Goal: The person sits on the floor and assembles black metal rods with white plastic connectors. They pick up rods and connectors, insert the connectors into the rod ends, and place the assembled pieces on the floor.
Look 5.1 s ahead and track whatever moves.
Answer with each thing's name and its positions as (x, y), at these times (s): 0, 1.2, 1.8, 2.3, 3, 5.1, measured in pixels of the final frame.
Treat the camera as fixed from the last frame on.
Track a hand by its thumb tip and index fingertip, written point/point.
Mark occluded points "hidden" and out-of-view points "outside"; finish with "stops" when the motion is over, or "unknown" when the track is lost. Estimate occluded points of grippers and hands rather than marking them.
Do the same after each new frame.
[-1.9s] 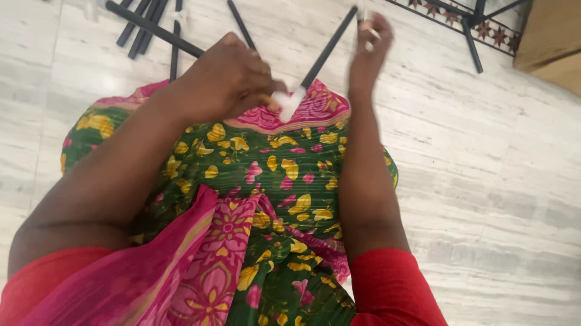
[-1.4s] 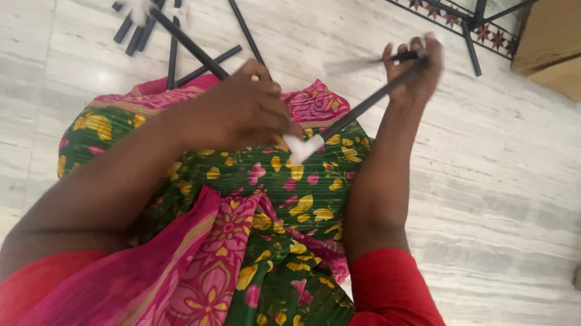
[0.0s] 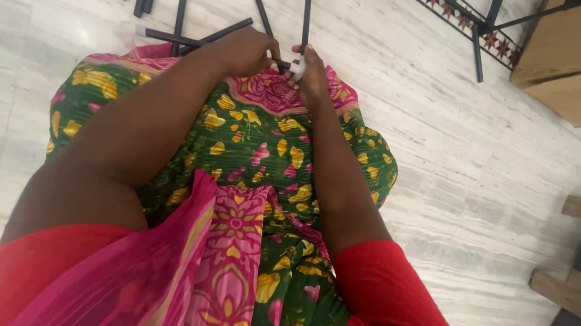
black rod with connectors at both ends: (211, 46) (236, 40) (281, 56) (302, 56) (306, 60) (315, 72)
black metal rod: (307, 18) (326, 7) (349, 8) (357, 8) (360, 13) outside
white plastic connector: (132, 33) (166, 20) (211, 38) (241, 51) (248, 60) (263, 90)
white plastic corner connector: (298, 68) (316, 62) (348, 62) (359, 64) (361, 63) (368, 47)
left hand: (270, 66)/(274, 59) (291, 61)/(284, 55) (237, 48)/(248, 43) (254, 45)/(258, 27) (246, 68)/(249, 48) outside
right hand: (308, 47)/(294, 52) (326, 43)/(317, 49) (346, 55)/(352, 53) (294, 60)/(293, 53) (298, 63)/(298, 57) (308, 73)/(305, 64)

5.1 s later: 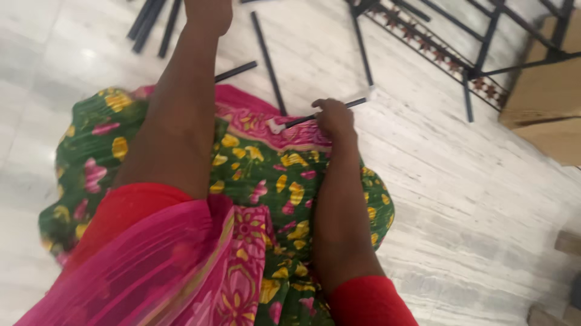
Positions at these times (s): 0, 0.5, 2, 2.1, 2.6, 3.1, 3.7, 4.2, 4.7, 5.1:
black rod with connectors at both ends: (323, 113) (316, 114) (328, 42) (328, 43) (328, 52) (318, 58) (305, 97) (307, 107) (305, 107) (311, 96)
black metal rod: (361, 43) (351, 40) hidden hidden hidden hidden (310, 31) (310, 31) (310, 31) (365, 36)
black rod with one connector: hidden outside (219, 13) (220, 20) (214, 19) (204, 36) (204, 36) (204, 36) (204, 36) hidden
white plastic connector: (275, 127) (268, 130) (315, 94) (316, 94) (316, 98) (299, 101) (263, 150) (262, 161) (264, 164) (245, 142)
white plastic corner connector: (371, 94) (363, 93) hidden hidden (341, 5) (336, 14) (335, 54) (339, 62) (336, 60) (366, 58)
left hand: (232, 14)/(224, 2) (236, 6)/outside (197, 43)/(193, 39) (196, 47)/(193, 43) (199, 51)/(194, 48) (244, 18)/(239, 11) (308, 95)/(307, 91) (310, 110)/(310, 99) (309, 110)/(309, 97) (310, 101)/(319, 84)
right hand: (317, 114)/(315, 106) (311, 113)/(320, 107) (305, 95)/(320, 85) (308, 92)/(324, 85) (310, 94)/(317, 91) (296, 100)/(299, 99) (338, 72)/(319, 79) (346, 65)/(331, 61) (342, 58)/(342, 60) (379, 56)/(364, 51)

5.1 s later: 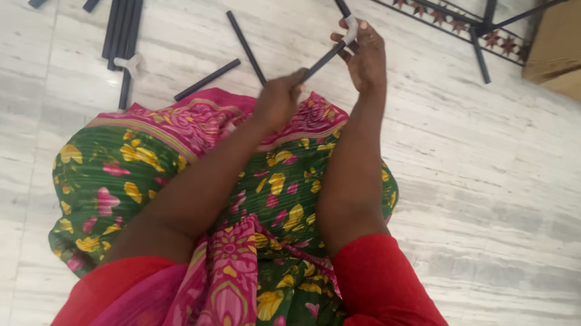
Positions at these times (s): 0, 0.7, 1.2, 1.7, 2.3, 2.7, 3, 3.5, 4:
black rod with connectors at both ends: (298, 81) (264, 72) (265, 66) (243, 60) (204, 5) (259, 62) (249, 53) (243, 54) (205, 21)
black metal rod: (341, 6) (354, 3) (358, 1) outside hidden hidden hidden hidden hidden
black rod with one connector: hidden hidden hidden (334, 47) (321, 47) (321, 47) (321, 47) (321, 47) (308, 33)
white plastic connector: (239, 139) (162, 82) (165, 84) (166, 96) (168, 111) (160, 90) (154, 76) (151, 74) hidden
white plastic corner connector: (350, 30) (347, 53) (353, 42) (341, 30) (339, 32) (337, 33) (342, 34) (326, 31) hidden
left hand: (298, 86)/(305, 67) (272, 76)/(278, 62) (270, 68)/(272, 57) (250, 70)/(256, 63) (203, 15)/(223, 28) (258, 66)/(262, 80) (264, 63)/(259, 48) (254, 59)/(250, 45) (212, 24)/(208, 11)
right hand: (364, 25)/(347, 24) (371, 18)/(347, 44) (378, 24)/(356, 11) (377, 43)/(378, 10) (346, 53)/(367, 27) (347, 44)/(343, 9) (353, 39)/(343, 25) (342, 31)/(336, 29) (284, 87)/(291, 68)

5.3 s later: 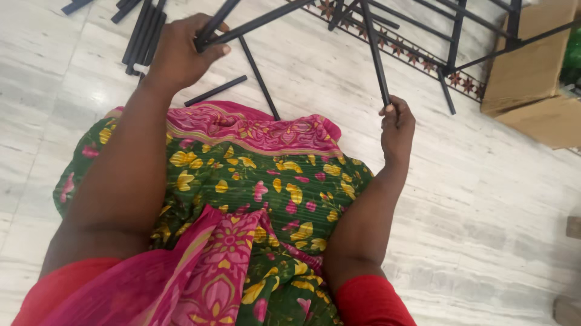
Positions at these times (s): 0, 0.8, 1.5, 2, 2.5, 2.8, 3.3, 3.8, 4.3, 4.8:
black rod with connectors at both ends: (207, 32) (201, 54) (241, 67) (192, 40) (206, 20) (210, 13) (260, 43) (252, 52) (260, 60) (265, 65)
black metal rod: (263, 19) (281, 49) (323, 74) (279, 34) (234, 25) (204, 19) stops
black rod with one connector: (375, 53) (382, 35) (348, 79) (330, 101) (330, 101) (334, 106) (382, 46) (337, 72) (361, 67) (373, 66)
white plastic connector: hidden (235, 122) (269, 141) (218, 103) (201, 123) (192, 118) hidden hidden hidden hidden
white plastic corner connector: hidden hidden hidden hidden hidden hidden outside (324, 5) (323, 12) (327, 23)
white plastic connector: hidden (367, 72) (402, 99) hidden hidden hidden (339, 117) hidden hidden hidden
left hand: (227, 45)/(222, 29) (207, 12)/(218, 26) (253, 43)/(266, 53) (209, 12)/(211, 20) (216, 12)/outside (219, 15)/(221, 0) (258, 52)/(266, 26) (261, 53)/(265, 35) (272, 60)/(275, 41) (278, 65)/(279, 49)
right hand: (388, 103)/(387, 95) (350, 99)/(356, 67) (394, 91)/(374, 67) (398, 89)/(388, 80) (340, 115)/(348, 103) (348, 120)/(350, 115) (368, 68)/(357, 63) (336, 97)/(340, 82) (343, 98)/(346, 86) (348, 97)/(349, 87)

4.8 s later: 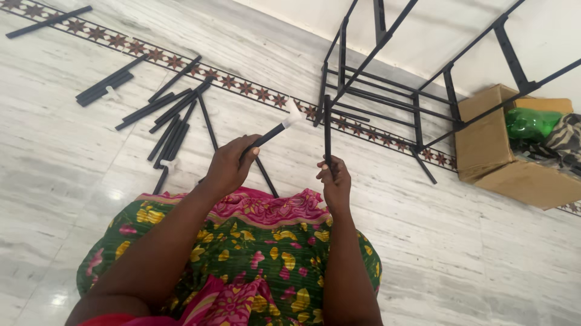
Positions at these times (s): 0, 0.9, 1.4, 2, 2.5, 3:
black rod with connectors at both ends: (249, 149) (247, 144) (224, 143) (205, 144) (212, 149) (204, 143)
black rod with one connector: (328, 140) (320, 142) (303, 153) (297, 155) (286, 149) (319, 145)
white plastic connector: hidden hidden (162, 161) (138, 163) (151, 186) (140, 169)
white plastic corner connector: (292, 115) (293, 116) (283, 131) (267, 125) (268, 116) (265, 119)
left hand: (259, 148)/(259, 136) (253, 148)/(262, 133) (240, 144)/(245, 133) (230, 142)/(234, 131) (235, 142)/(239, 128) (232, 139)/(234, 130)
right hand: (324, 165)/(325, 158) (326, 155)/(318, 153) (321, 165)/(321, 157) (316, 166)/(319, 160) (308, 163)/(307, 162) (328, 158)/(331, 155)

